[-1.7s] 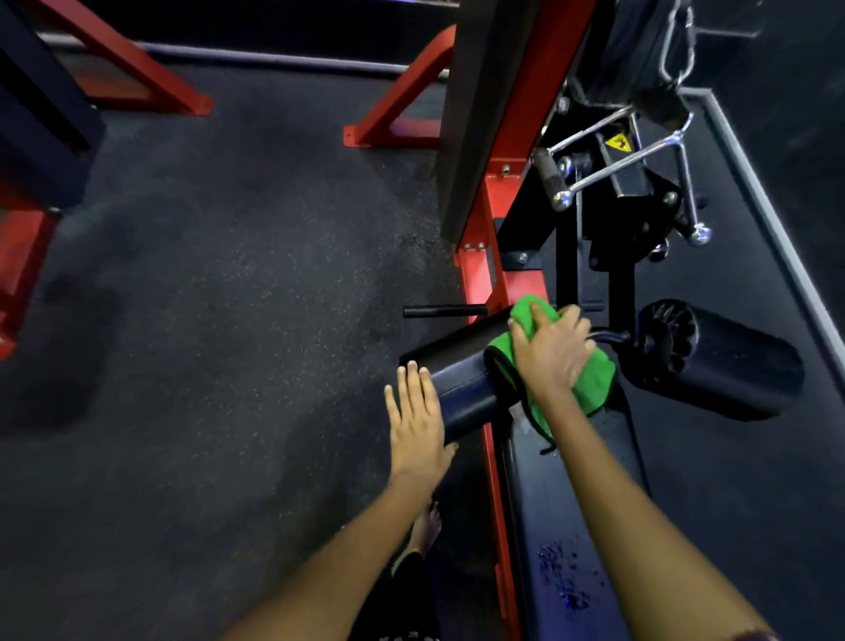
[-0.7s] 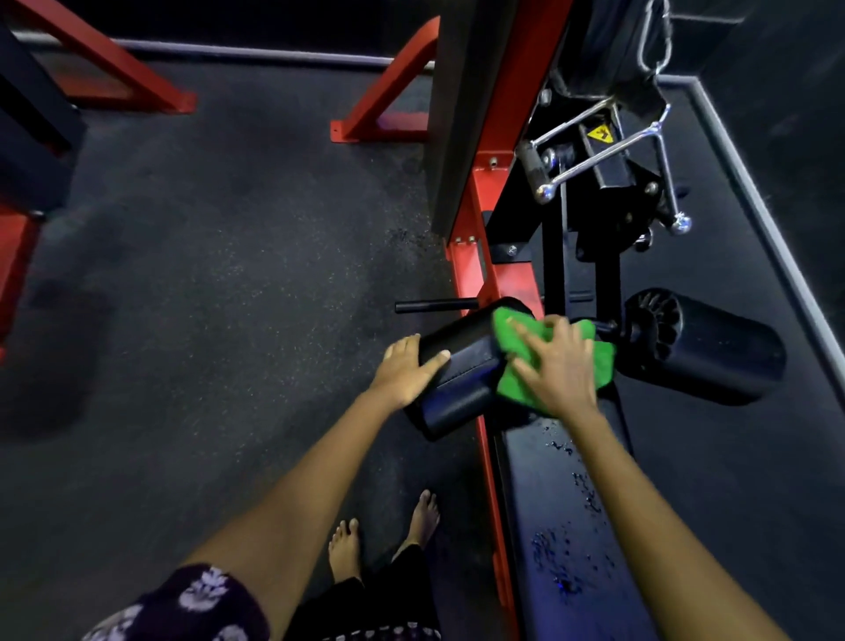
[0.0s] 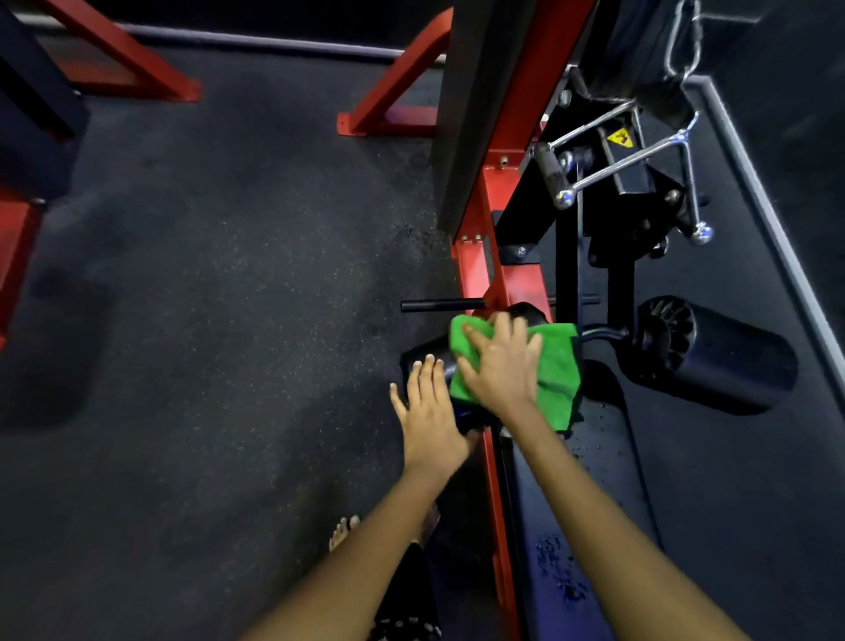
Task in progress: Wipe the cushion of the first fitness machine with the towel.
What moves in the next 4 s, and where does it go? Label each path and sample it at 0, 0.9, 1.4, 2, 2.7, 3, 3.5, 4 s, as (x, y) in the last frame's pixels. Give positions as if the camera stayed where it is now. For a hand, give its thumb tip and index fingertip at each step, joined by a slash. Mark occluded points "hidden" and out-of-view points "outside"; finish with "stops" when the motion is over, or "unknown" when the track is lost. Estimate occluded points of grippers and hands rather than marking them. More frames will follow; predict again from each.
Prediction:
green towel: (526, 370) (531, 366) (548, 354) (557, 361) (528, 376) (533, 375) (575, 375) (578, 384)
black roller pad: (456, 373) (460, 379) (462, 377) (468, 377) (458, 382) (460, 382) (476, 376) (476, 378)
left hand: (480, 445)/(435, 375) (381, 338)/(404, 346) (399, 334)/(402, 337) (436, 392)/(410, 348) (457, 480)/(412, 403) (440, 431)/(413, 365) (459, 420)/(426, 348) (459, 441)/(427, 365)
right hand: (458, 353)/(467, 322) (475, 342)/(489, 312) (508, 309)/(523, 291) (513, 329)/(525, 300) (458, 357)/(465, 325) (479, 372)/(498, 342) (528, 350)/(552, 329) (556, 324)/(580, 326)

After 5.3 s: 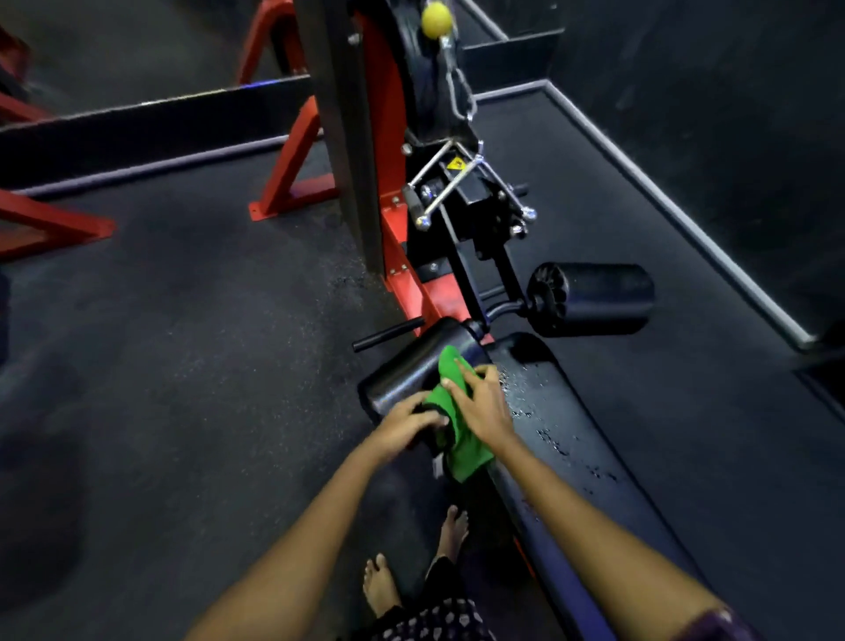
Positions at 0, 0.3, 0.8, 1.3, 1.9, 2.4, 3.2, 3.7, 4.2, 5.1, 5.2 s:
green towel: (458, 416) (527, 406) (612, 351) (618, 301) (615, 302) (618, 297) (664, 306) (664, 305) (653, 306) (648, 295) (642, 294)
left hand: (451, 422)/(448, 402) (501, 390)/(506, 379) (576, 335)/(575, 332) (584, 310)/(577, 305) (544, 287)/(551, 260) (537, 283)/(549, 272) (548, 292)/(551, 279) (579, 307)/(547, 266) (583, 318)/(563, 270) (572, 302)/(561, 281) (571, 309)/(556, 276)
right hand: (443, 384)/(454, 363) (536, 332)/(531, 357) (642, 332)/(656, 326) (648, 292)/(631, 289) (579, 281)/(596, 274) (577, 294)/(576, 277) (644, 277)/(657, 271) (645, 273)/(656, 268) (629, 281)/(639, 274) (612, 277)/(637, 266) (610, 272)/(628, 267)

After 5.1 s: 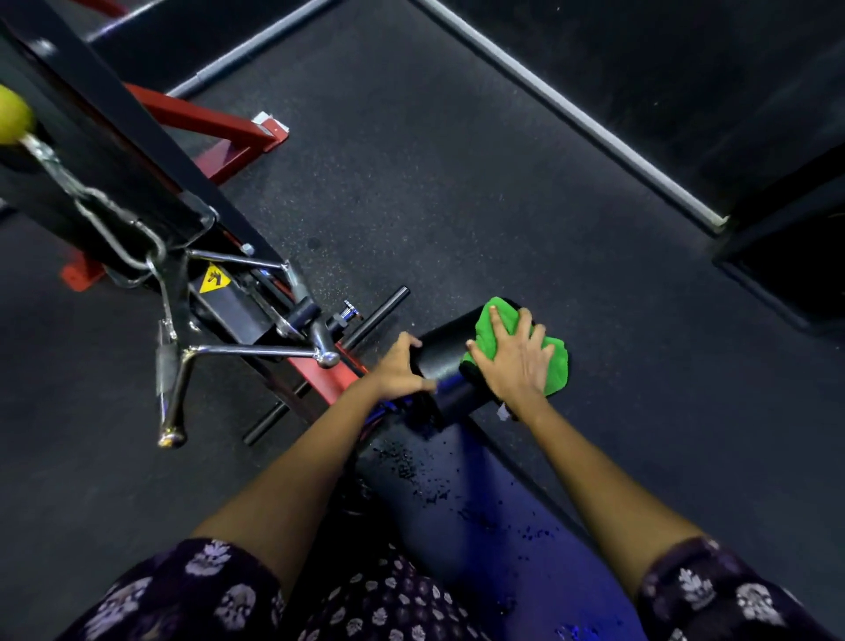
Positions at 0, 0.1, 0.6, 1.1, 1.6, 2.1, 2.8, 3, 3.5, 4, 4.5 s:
green towel: (518, 350) (511, 349) (521, 349) (539, 351) (540, 346) (532, 350) (500, 355) (486, 365) (482, 394) (517, 354) (521, 344)
left hand: (432, 389)/(418, 351) (433, 402)/(411, 343) (396, 382)/(414, 343) (458, 384)/(417, 347) (468, 391)/(421, 335) (455, 404)/(401, 335) (434, 394)/(406, 344) (406, 383)/(407, 347) (385, 375)/(404, 347) (437, 391)/(408, 328) (445, 396)/(399, 330)
right hand: (471, 341)/(498, 307) (468, 333)/(489, 309) (483, 335)/(499, 306) (504, 331)/(514, 300) (506, 324)/(520, 298) (497, 330)/(507, 299) (450, 357)/(450, 320) (448, 381)/(431, 342) (463, 430)/(442, 379) (481, 349)/(481, 313) (472, 326)/(486, 297)

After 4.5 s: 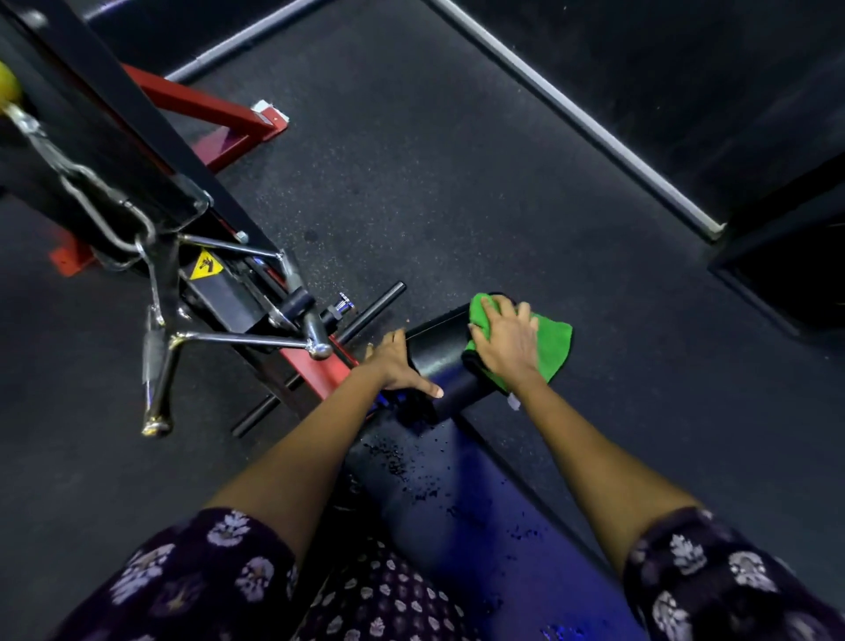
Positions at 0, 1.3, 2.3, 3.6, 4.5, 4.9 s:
green towel: (520, 344) (524, 345) (540, 351) (474, 381) (526, 350) (503, 351)
black roller pad: (457, 359) (457, 360) (460, 356) (471, 348) (456, 347) (464, 346)
left hand: (441, 394)/(397, 325) (451, 419)/(404, 333) (451, 417)/(407, 339) (384, 362)/(391, 335) (454, 406)/(412, 342) (455, 407)/(412, 332)
right hand: (471, 323)/(486, 295) (484, 321)/(498, 299) (508, 315)/(526, 295) (416, 383)/(422, 356) (501, 308)/(511, 294) (444, 347)/(442, 323)

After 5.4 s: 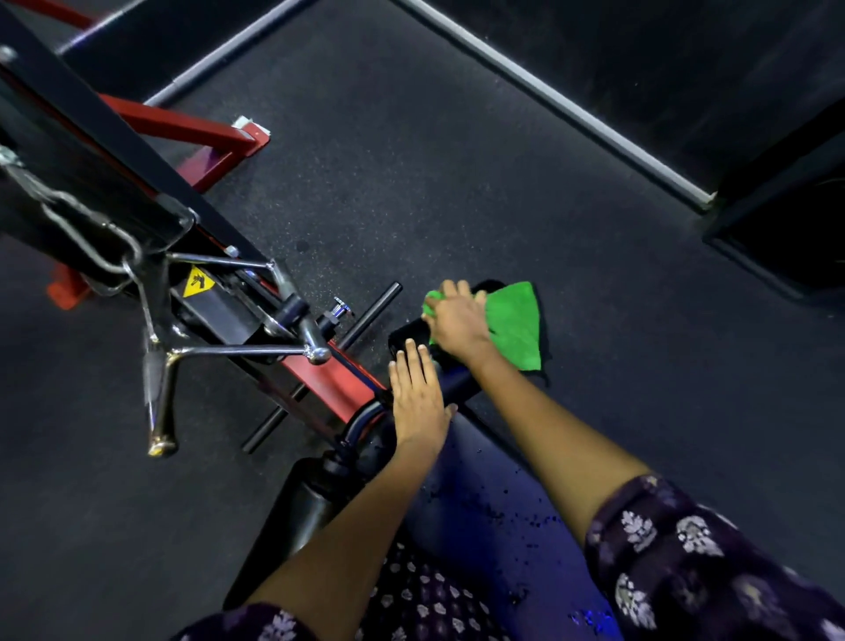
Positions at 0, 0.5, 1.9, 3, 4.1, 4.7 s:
green towel: (499, 324) (524, 321) (510, 361) outside (460, 544) (460, 510)
black roller pad: (456, 344) (454, 354) (468, 347) (472, 355) stops
left hand: (455, 401)/(414, 342) (450, 377)/(400, 306) (471, 408)/(420, 338) outside/(427, 620) (428, 564)/(400, 537) (401, 538)/(377, 500)
right hand: (426, 310)/(431, 299) (447, 311)/(462, 287) (471, 345)/(486, 318) (516, 633)/(512, 599) (451, 518)/(459, 487) (415, 524)/(411, 478)

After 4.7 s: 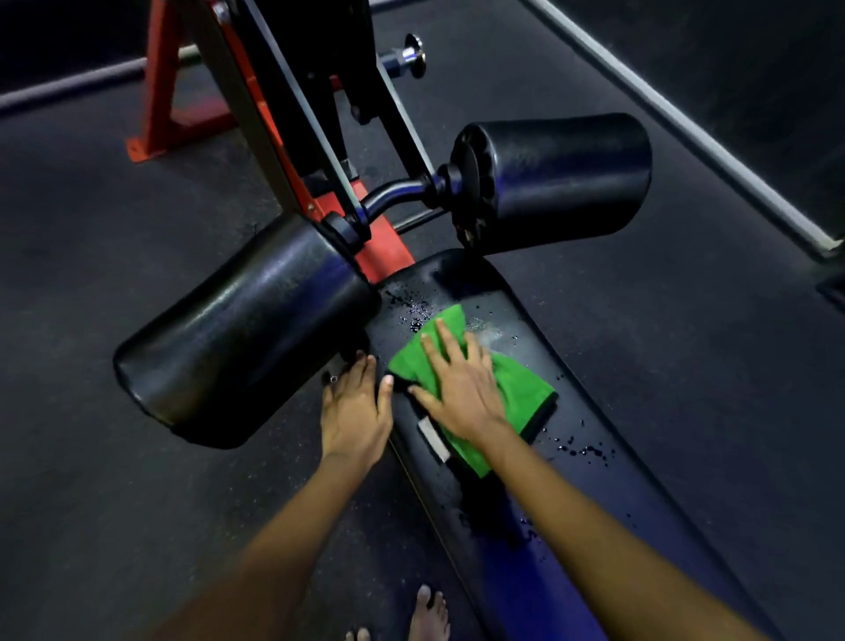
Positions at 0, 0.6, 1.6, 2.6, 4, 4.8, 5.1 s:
green towel: (473, 390) (489, 370) (479, 317) (549, 356) (508, 335) (430, 326) (464, 400)
left hand: (386, 380)/(368, 353) (384, 378)/(365, 355) (440, 370)/(381, 349) (445, 370)/(383, 352) (437, 372)/(381, 348) (316, 373)/(311, 366) (344, 393)/(353, 372)
right hand: (408, 385)/(422, 329) (402, 369)/(417, 339) (422, 342)/(414, 305) (501, 323)/(525, 291) (446, 307)/(463, 278) (359, 362)/(348, 340) (402, 444)/(377, 415)

